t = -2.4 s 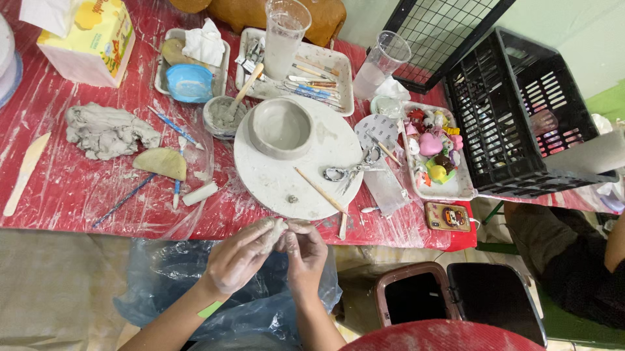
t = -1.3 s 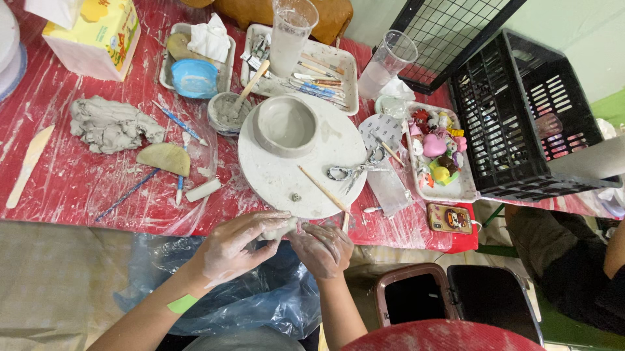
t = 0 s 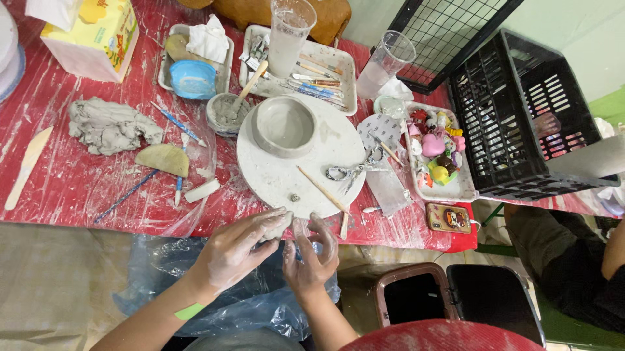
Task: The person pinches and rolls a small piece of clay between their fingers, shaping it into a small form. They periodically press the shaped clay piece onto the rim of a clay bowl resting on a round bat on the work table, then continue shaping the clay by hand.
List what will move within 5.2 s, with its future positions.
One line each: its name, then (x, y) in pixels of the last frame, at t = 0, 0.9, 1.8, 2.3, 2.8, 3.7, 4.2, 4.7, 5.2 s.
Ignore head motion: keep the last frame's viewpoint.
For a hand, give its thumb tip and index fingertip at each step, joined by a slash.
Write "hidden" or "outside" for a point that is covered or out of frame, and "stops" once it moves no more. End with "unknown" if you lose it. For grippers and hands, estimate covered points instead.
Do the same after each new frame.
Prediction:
right hand: (290, 238)/(296, 225) (289, 241)/(286, 220) (294, 223)/(297, 220) (295, 228)/(301, 226) (299, 227)/(300, 221) (295, 232)/(305, 224) (293, 235)/(309, 232) (289, 242)/(291, 240) (297, 240)/(292, 236)

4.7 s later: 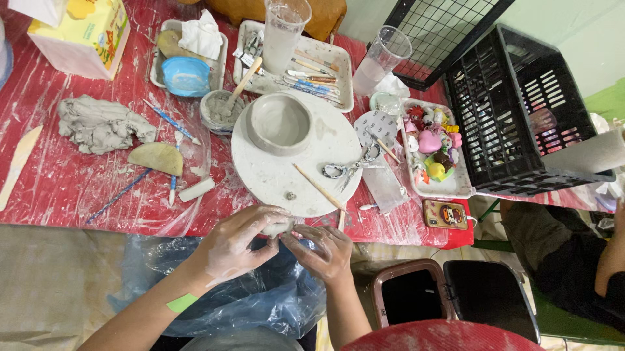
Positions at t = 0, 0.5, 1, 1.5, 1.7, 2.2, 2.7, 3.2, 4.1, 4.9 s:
small gray clay figure: (277, 227) (280, 227) (284, 224) (278, 221) (267, 212) (268, 223) (269, 220) (268, 219) (264, 208) (262, 207)
thin wooden sculpting stick: (319, 187) (319, 187) (319, 187) (319, 187) (315, 185) (307, 245) (296, 234) (295, 233) (284, 226) (312, 182)
left hand: (275, 241)/(282, 218) (277, 241)/(285, 217) (277, 241)/(286, 219) (282, 234)/(280, 219) (279, 232)/(270, 205) (260, 219)/(274, 204) (267, 220)/(278, 205) (269, 220)/(276, 205) (250, 213)/(264, 192) (268, 218)/(267, 191)
right hand: (286, 240)/(287, 239) (293, 239)/(289, 235) (294, 237)/(291, 234) (301, 228)/(318, 216) (318, 196)/(327, 185) (301, 250)/(304, 239) (298, 239)/(302, 229) (300, 237)/(303, 227) (296, 233)/(297, 222) (312, 202)/(314, 186)

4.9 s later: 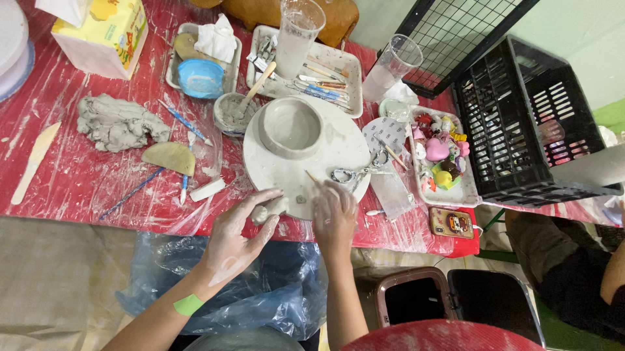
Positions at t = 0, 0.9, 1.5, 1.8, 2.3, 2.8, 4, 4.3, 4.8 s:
small gray clay figure: (270, 209) (277, 206) (276, 202) (279, 190) (278, 189) (283, 190) (289, 214) (288, 214) (289, 219)
left hand: (276, 219)/(276, 193) (276, 214)/(283, 195) (274, 212)/(285, 192) (277, 196)/(289, 189) (269, 209)/(282, 171) (279, 199)/(291, 177) (288, 226)/(290, 202) (287, 229)/(286, 204) (284, 229)/(289, 209)
right hand: (319, 205)/(322, 189) (307, 221)/(295, 205) (306, 225)/(291, 207) (330, 212)/(329, 203) (324, 210)/(322, 199) (288, 208)/(296, 186) (303, 218)/(308, 208) (300, 221)/(304, 210) (301, 223)/(303, 213)

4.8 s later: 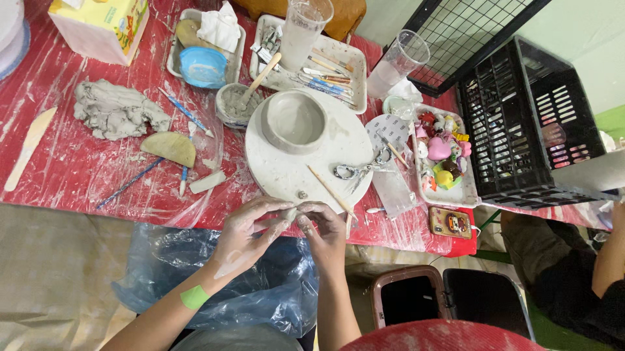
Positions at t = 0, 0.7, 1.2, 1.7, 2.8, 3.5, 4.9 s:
small gray clay figure: (289, 214) (292, 218) (291, 220) (288, 213) (290, 217) (279, 209) (286, 182)
left hand: (283, 224)/(289, 204) (286, 229)/(288, 202) (287, 230)/(285, 198) (284, 222)/(285, 200) (281, 224)/(274, 198) (266, 208)/(272, 192) (279, 174)/(290, 162)
right hand: (300, 218)/(303, 208) (299, 227)/(302, 215) (303, 226)/(309, 221) (295, 228)/(301, 211) (297, 235)/(302, 223) (310, 221)/(322, 206) (337, 197)/(338, 187)

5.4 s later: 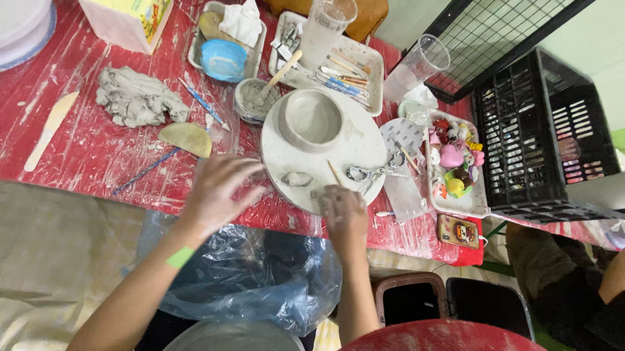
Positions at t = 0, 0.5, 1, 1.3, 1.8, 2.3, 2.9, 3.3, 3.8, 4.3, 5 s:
tiny gray clay ball: (314, 194) (328, 196) hidden hidden hidden hidden hidden hidden hidden hidden hidden
left hand: (262, 190)/(259, 167) (288, 190)/(303, 172) (297, 196)/(308, 178) (297, 198)/(308, 177) (291, 190)/(308, 158) (292, 190)/(306, 150) (295, 192)/(296, 154) (291, 194)/(292, 147) (292, 193)/(292, 161) (297, 194)/(294, 154) (300, 193)/(295, 156)
right hand: (324, 199)/(330, 193) (329, 196)/(331, 189) (325, 194)/(324, 181) (321, 193)/(322, 178) (298, 191)/(307, 178) (299, 188)/(306, 173) (305, 192)/(308, 176) (300, 192)/(304, 175) (300, 193)/(304, 176) (308, 194)/(311, 177) (308, 198)/(309, 177)

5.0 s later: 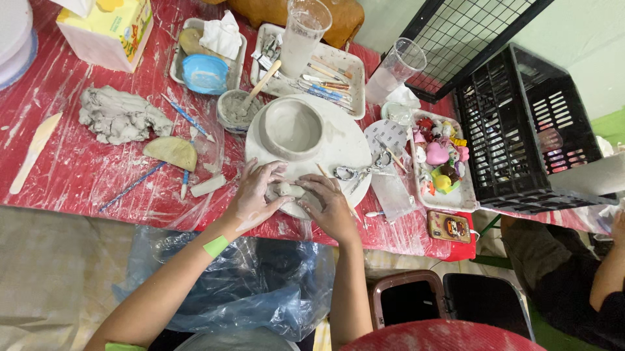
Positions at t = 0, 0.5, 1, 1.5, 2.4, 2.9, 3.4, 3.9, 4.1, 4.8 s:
small gray clay figure: (286, 191) (291, 189) (294, 195) (295, 194) (281, 204) (278, 215) (284, 224) (287, 229) (284, 225) (290, 231)
thin wooden sculpting stick: (326, 176) (326, 176) (326, 176) (326, 176) (329, 174) (313, 226) (310, 230) (310, 232) (316, 242) (315, 239)
left hand: (290, 199)/(283, 163) (292, 199)/(294, 178) (295, 203)/(296, 183) (292, 201)/(292, 181) (275, 202)/(287, 192) (271, 210)/(290, 195) (280, 229)/(289, 207) (283, 235)/(293, 214) (279, 227)/(294, 214) (288, 240)/(297, 220)
right hand: (298, 204)/(298, 183) (303, 205)/(313, 194) (305, 204)/(313, 195) (309, 202)/(314, 191) (323, 189)/(328, 175) (315, 229)/(316, 221) (313, 236)/(317, 230) (313, 238)/(318, 234) (319, 243)/(322, 238) (313, 243)/(317, 238)

